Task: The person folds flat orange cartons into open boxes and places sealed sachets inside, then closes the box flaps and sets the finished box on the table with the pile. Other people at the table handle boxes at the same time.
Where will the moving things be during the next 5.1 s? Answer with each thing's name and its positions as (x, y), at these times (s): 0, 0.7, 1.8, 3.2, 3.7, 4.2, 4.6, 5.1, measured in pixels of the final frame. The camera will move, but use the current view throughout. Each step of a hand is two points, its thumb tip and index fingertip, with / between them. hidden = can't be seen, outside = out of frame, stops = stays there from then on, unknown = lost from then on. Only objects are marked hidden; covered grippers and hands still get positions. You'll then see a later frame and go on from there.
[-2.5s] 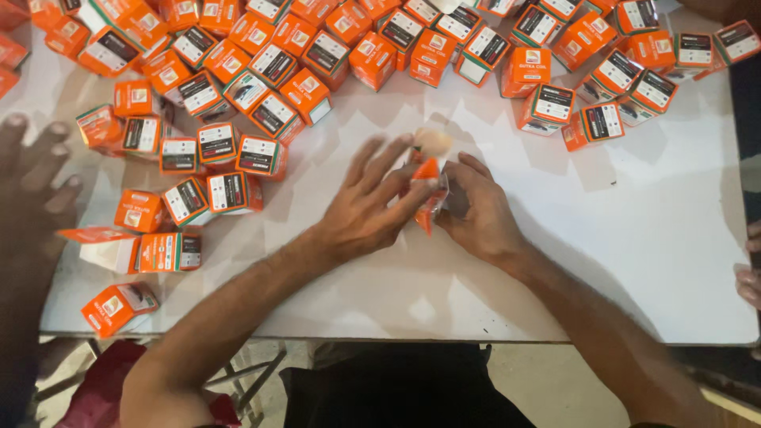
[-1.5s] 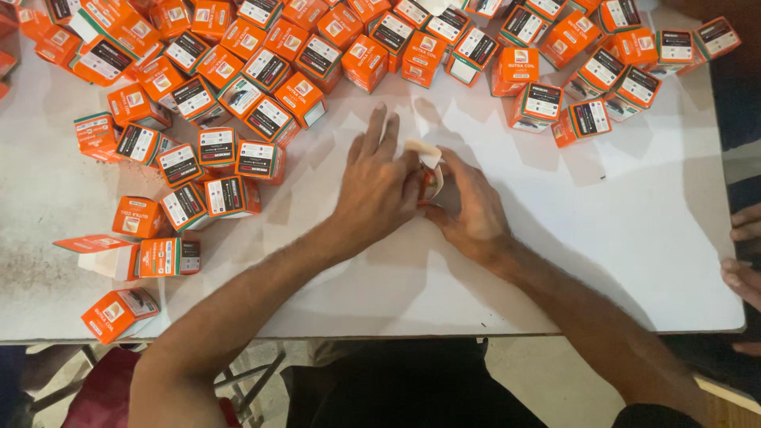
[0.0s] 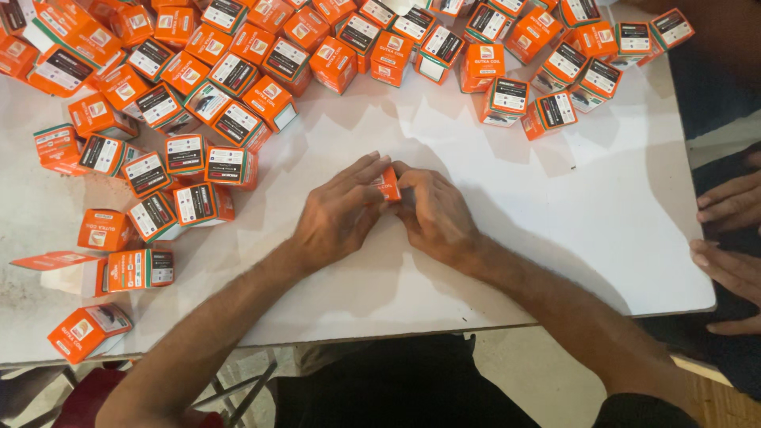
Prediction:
small orange carton: (388, 184) (449, 86) (451, 94) stops
left hand: (384, 210)/(379, 196) (355, 195)/(341, 156) outside (197, 94)/(141, 49) (196, 108)/(139, 61) (324, 107)/(277, 21) outside outside
right hand: (398, 207)/(402, 180) (432, 110)/(443, 61) outside unknown

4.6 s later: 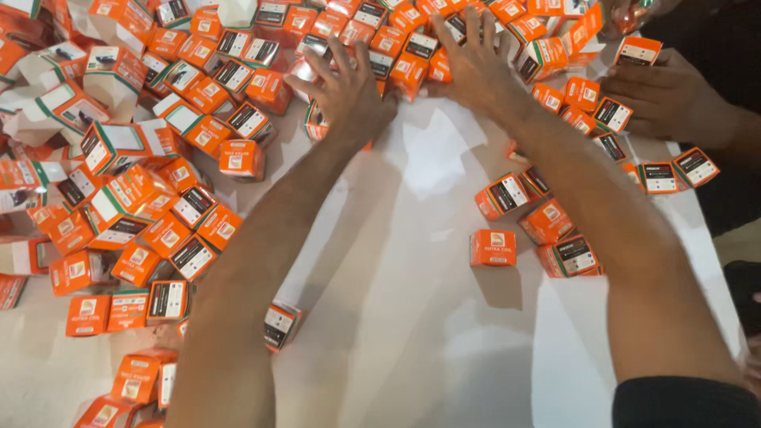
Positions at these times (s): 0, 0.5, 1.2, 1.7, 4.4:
small orange carton: (185, 373) (185, 373) (215, 316) hidden hidden
small orange carton: (225, 302) (225, 302) (241, 280) hidden hidden
left hand: (399, 94)/(355, 31) (283, 86)/(275, 71) (236, 359)/(113, 303) (436, 147)/(353, 79) unknown
right hand: (416, 95)/(433, 5) (380, 82)/outside (177, 297)/(145, 252) (392, 110)/(367, 77) (372, 144)/(371, 98)

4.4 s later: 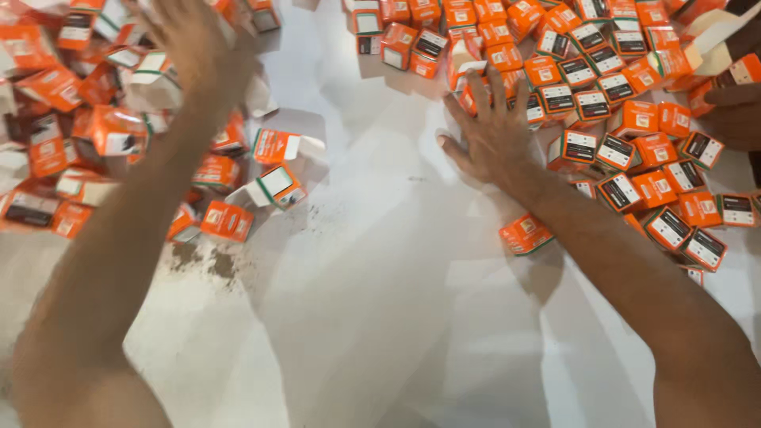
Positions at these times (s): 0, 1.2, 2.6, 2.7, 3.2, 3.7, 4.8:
small orange carton: hidden hidden (78, 260) (97, 281) (256, 303) (342, 287) (361, 296)
small orange carton: hidden hidden hidden (110, 193) (257, 194) (346, 167) (370, 172)
right hand: (441, 142)/(448, 97) (406, 52)/outside (209, 315)/(145, 304) (172, 272)/(96, 278) (270, 202)/(261, 141) (323, 251)/(308, 199) (335, 253)/(330, 198)

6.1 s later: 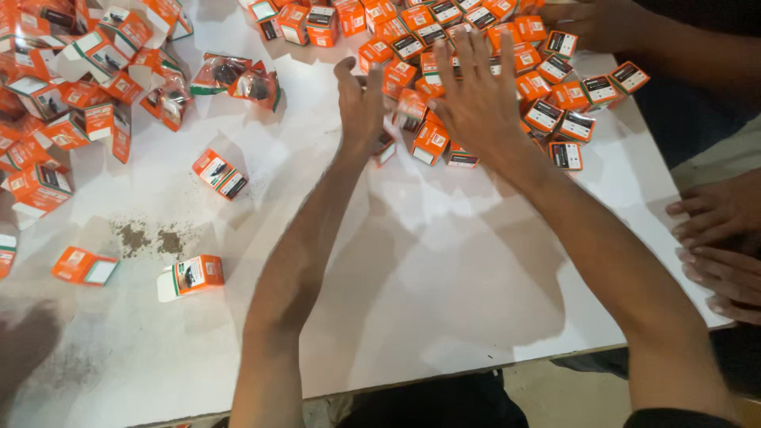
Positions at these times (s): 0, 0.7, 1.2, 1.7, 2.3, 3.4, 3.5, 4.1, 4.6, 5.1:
small orange carton: hidden hidden hidden hidden hidden hidden hidden (348, 126) (348, 126) (420, 174)
orange sealed sachet: (254, 87) (254, 87) (254, 87) (254, 87) (254, 87) (350, 209) (346, 209) (366, 223) (376, 240) (386, 242)
orange sealed sachet: (167, 105) (167, 105) (167, 105) (167, 105) (156, 91) (306, 206) (304, 206) (326, 251) stops
orange sealed sachet: (219, 74) (219, 74) (219, 74) (219, 74) (219, 74) (353, 153) (351, 153) (367, 166) (374, 179) hidden
left hand: (379, 71)/(355, 60) (447, 167)/(383, 88) (430, 95)/(365, 7) (245, 225)/(174, 187) (178, 91)/(124, 56) (54, 140)/outside (79, 118)/(12, 101) (278, 166)/(257, 130) (360, 81)/(336, 48) (393, 169)/(411, 150)
right hand: (427, 119)/(445, 61) (660, 45)/(676, 20) (606, 15)/(582, 0) (598, 104)/(590, 62) (323, 232)/(311, 186) (328, 214)/(315, 176) (328, 214)/(313, 176) (350, 230)/(340, 198) (351, 252)/(352, 223) (395, 190)/(426, 120)

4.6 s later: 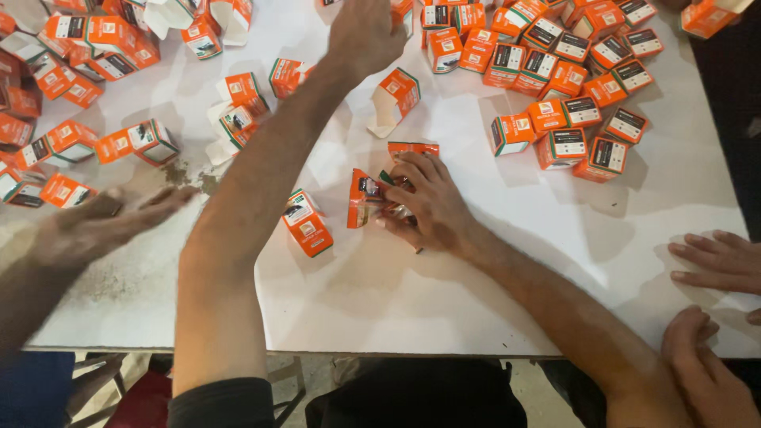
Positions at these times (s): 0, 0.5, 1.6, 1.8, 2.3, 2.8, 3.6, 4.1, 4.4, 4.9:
small orange carton: (396, 97) (465, 154) (460, 252) (458, 247) (443, 240) (434, 237) (441, 242) (440, 248) (452, 251) (499, 113)
orange sealed sachet: (407, 216) (419, 218) (450, 262) (457, 261) (450, 253) (438, 241) hidden hidden hidden hidden
orange sealed sachet: (413, 156) hidden (359, 150) stops
left hand: (415, 51)/(395, 13) (437, 145)/(460, 127) (441, 255)/(436, 250) (444, 258)/(463, 256) (448, 257)/(449, 246) (428, 231)/(433, 223) (434, 245)/(445, 222) (441, 268)/(444, 250) (438, 266)/(441, 255) (369, 215)/(355, 192)
right hand: (380, 224)/(385, 195) (436, 166)/(482, 96) (441, 263)/(447, 240) (444, 268)/(446, 234) (441, 265)/(449, 235) (440, 268)/(463, 225) (446, 266)/(451, 234) (451, 265)/(462, 228) (454, 264)/(461, 228) (470, 164)/(535, 106)

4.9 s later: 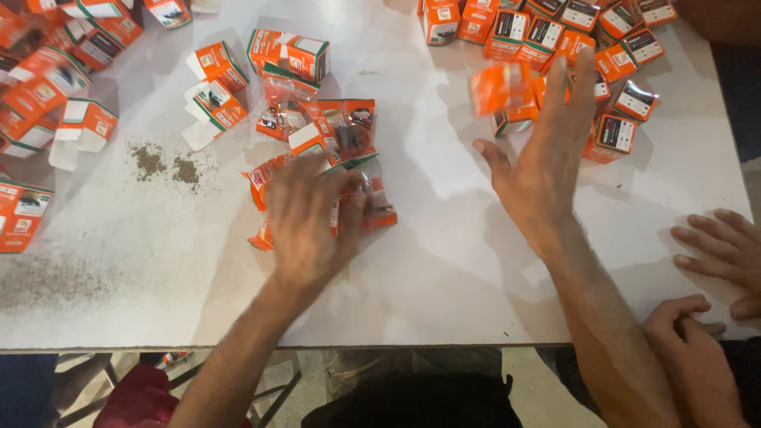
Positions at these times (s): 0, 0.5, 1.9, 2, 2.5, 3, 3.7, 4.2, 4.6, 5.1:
small orange carton: (499, 88) (521, 66) stops
small orange carton: (312, 140) (431, 192) (430, 172) (436, 179) (419, 172) (416, 171) (421, 174) (532, 60) (574, 18) (574, 18)
orange sealed sachet: (366, 200) (366, 200) (423, 180) (428, 182) (423, 177) hidden hidden hidden hidden hidden
small orange carton: (278, 225) (278, 225) (278, 225) (278, 225) (278, 225) (278, 225) (278, 225) (316, 160) (439, 165) (440, 176)
orange sealed sachet: hidden hidden hidden hidden hidden (377, 124) (377, 124) (377, 124) (390, 110) (399, 171)
left hand: (362, 202)/(347, 177) (412, 237)/(437, 200) (420, 194)/(423, 167) (425, 186)/(423, 168) (414, 164)/(413, 166) (413, 172)/(419, 162) (418, 204)/(414, 191) (350, 179)/(319, 144) (401, 136)/(391, 109) (403, 200)/(399, 172)
right hand: (470, 145)/(543, 80) (419, 225)/(428, 157) (421, 209)/(432, 171) (422, 211)/(432, 171) (423, 202)/(436, 159) (423, 204)/(424, 169) (423, 202)/(428, 178) (435, 165)/(478, 101) (433, 193)/(449, 150) (428, 197)/(435, 158)

